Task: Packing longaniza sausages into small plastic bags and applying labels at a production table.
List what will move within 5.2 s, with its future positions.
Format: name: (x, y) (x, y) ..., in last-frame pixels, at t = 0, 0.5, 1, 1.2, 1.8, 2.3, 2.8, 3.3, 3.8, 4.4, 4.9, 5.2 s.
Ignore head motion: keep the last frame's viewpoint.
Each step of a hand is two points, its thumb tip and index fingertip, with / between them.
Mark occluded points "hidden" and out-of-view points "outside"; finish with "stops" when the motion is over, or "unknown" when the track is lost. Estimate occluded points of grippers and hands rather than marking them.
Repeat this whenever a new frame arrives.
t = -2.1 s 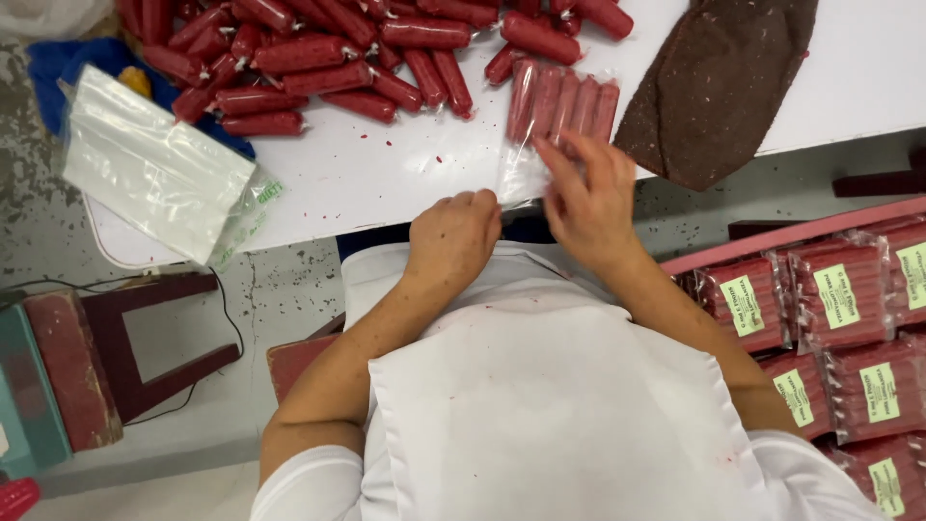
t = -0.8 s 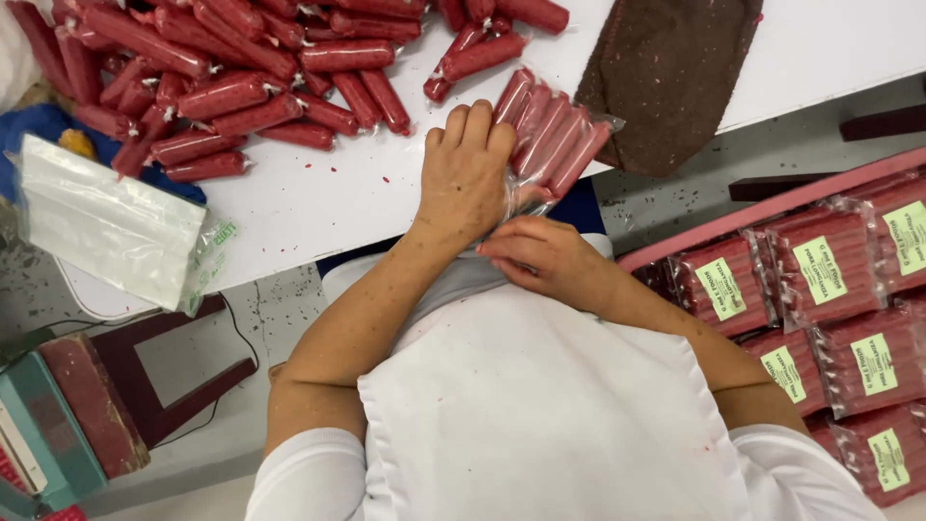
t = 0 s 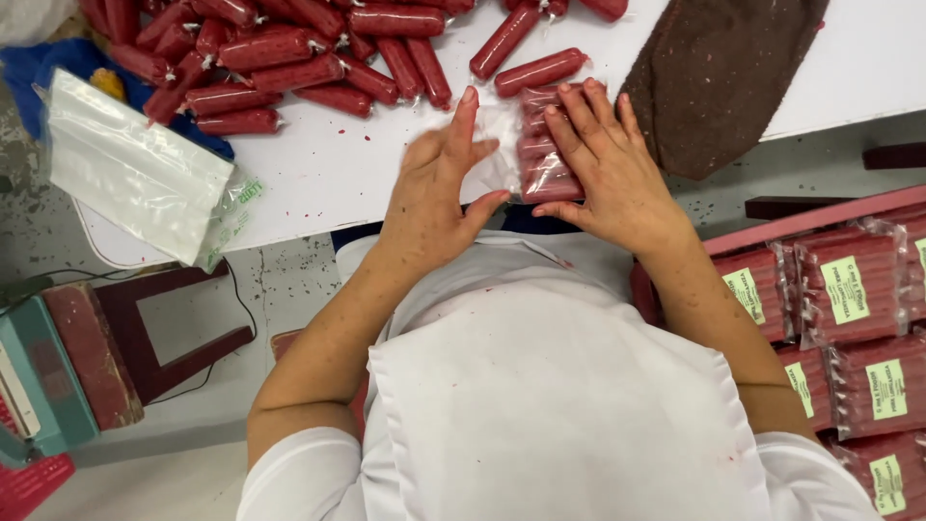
clear plastic bag of sausages: (541, 145) (538, 144) (544, 143) (544, 142) (560, 136) (548, 135) (546, 133) (550, 139) (550, 135) (542, 135) (555, 135) (561, 137)
brown cloth: (721, 81) (721, 81) (721, 81) (721, 81) (721, 81) (721, 81) (721, 81) (721, 81) (721, 81) (721, 81) (721, 81) (735, 46)
left hand: (510, 189)/(466, 103) (447, 143)/(373, 52) (472, 134)/(425, 69) (465, 159)/(465, 147) (573, 174)/(531, 98) (527, 117)/(517, 79) (505, 129)/(508, 80) (509, 154)/(563, 120) (478, 158)/(519, 128) (493, 117)/(484, 133) (449, 129)/(438, 127) (642, 42)/(661, 42)
right hand: (533, 218)/(548, 111) (542, 213)/(592, 98) (578, 205)/(623, 95) (592, 207)/(618, 90) (583, 199)/(615, 88) (538, 214)/(576, 76) (540, 207)/(576, 76) (543, 213)/(577, 77) (543, 211)/(576, 78) (544, 213)/(574, 80) (559, 214)/(594, 81) (656, 142)/(706, 46)

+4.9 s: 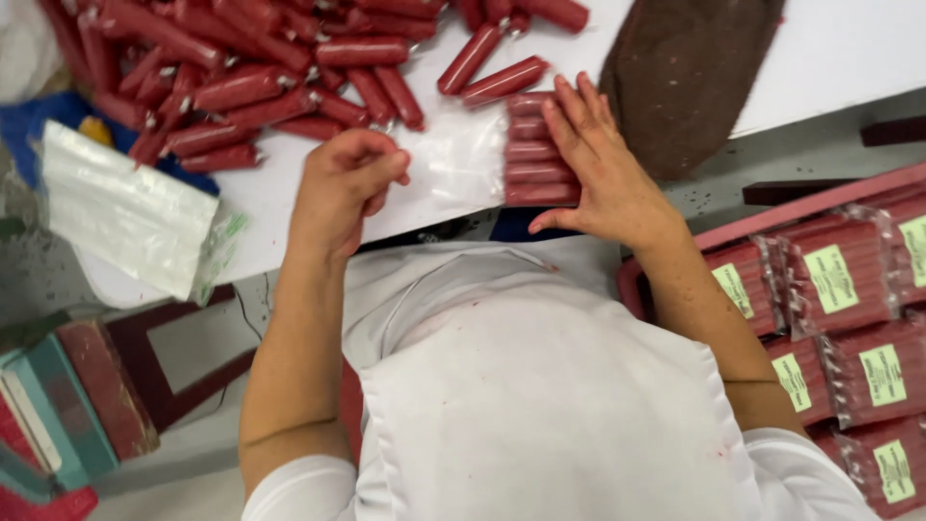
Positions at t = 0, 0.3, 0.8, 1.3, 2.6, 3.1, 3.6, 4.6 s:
brown cloth: (687, 78) (688, 56) (735, 44) outside (752, 28) stops
green paper label: hidden hidden hidden hidden hidden hidden (547, 77) (509, 168)
left hand: (412, 159)/(401, 158) (574, 73)/(599, 67) (747, 7)/outside (747, 251)/(802, 168) (340, 172)/(333, 150) (339, 184)/(325, 158) (520, 128)/(518, 90) (512, 160)/(492, 174)
right hand: (530, 229)/(547, 102) (620, 152)/(657, 58) (766, 59)/(785, 8) outside unknown

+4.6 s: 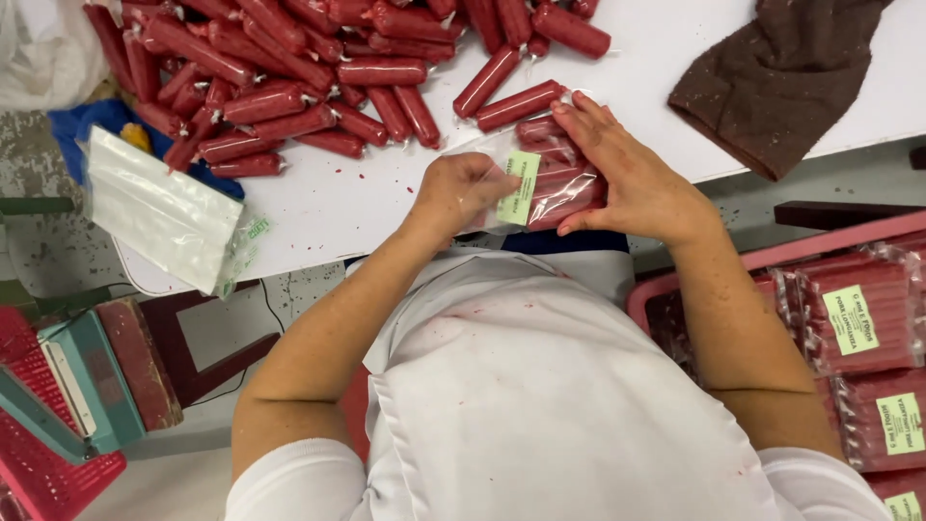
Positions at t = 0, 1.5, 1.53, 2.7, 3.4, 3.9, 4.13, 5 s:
clear plastic bag of sausages: (547, 174) (477, 176) (476, 168) (529, 208) (522, 156) (516, 142) (809, 51) outside
green paper label: (518, 188) (482, 207) (487, 199) hidden hidden hidden (824, 65) hidden
left hand: (522, 180)/(501, 193) (442, 240)/(378, 99) (454, 218)/(397, 95) (447, 215)/(481, 203) (490, 201)/(513, 183) (486, 177)/(485, 128) (499, 169)/(506, 130) (504, 156)/(512, 137)
right hand: (560, 238)/(556, 111) (541, 150)/(543, 142) (539, 148)/(542, 142) (561, 206)/(559, 197) (546, 156)/(607, 34) (561, 141)/(666, 33) (897, 4)/outside unknown

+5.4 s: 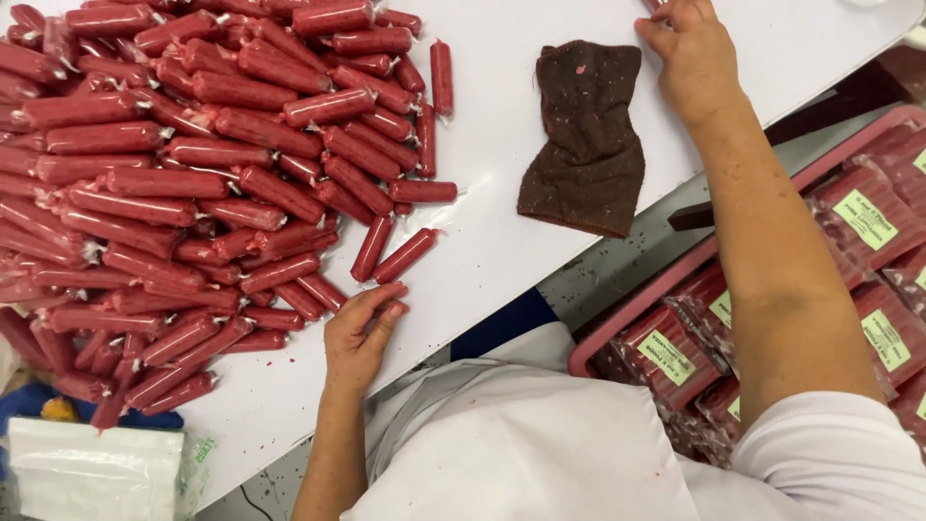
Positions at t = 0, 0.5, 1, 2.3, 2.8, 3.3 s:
clear plastic bag of sausages: (654, 6) hidden hidden outside stops
brown cloth: (584, 140) (584, 140) (677, 128) (483, 422) (451, 280) (472, 264)
left hand: (397, 308)/(399, 291) (394, 314)/(396, 294) (385, 317)/(385, 294) (391, 316)/(386, 294) (391, 325)/(387, 298) (515, 360)/(519, 317)
right hand: (649, 40)/(646, 25) (628, 167)/(635, 112) (661, 108)/(688, 65) (484, 407)/(448, 393) (445, 325)/(440, 272) (591, 110)/(629, 35)

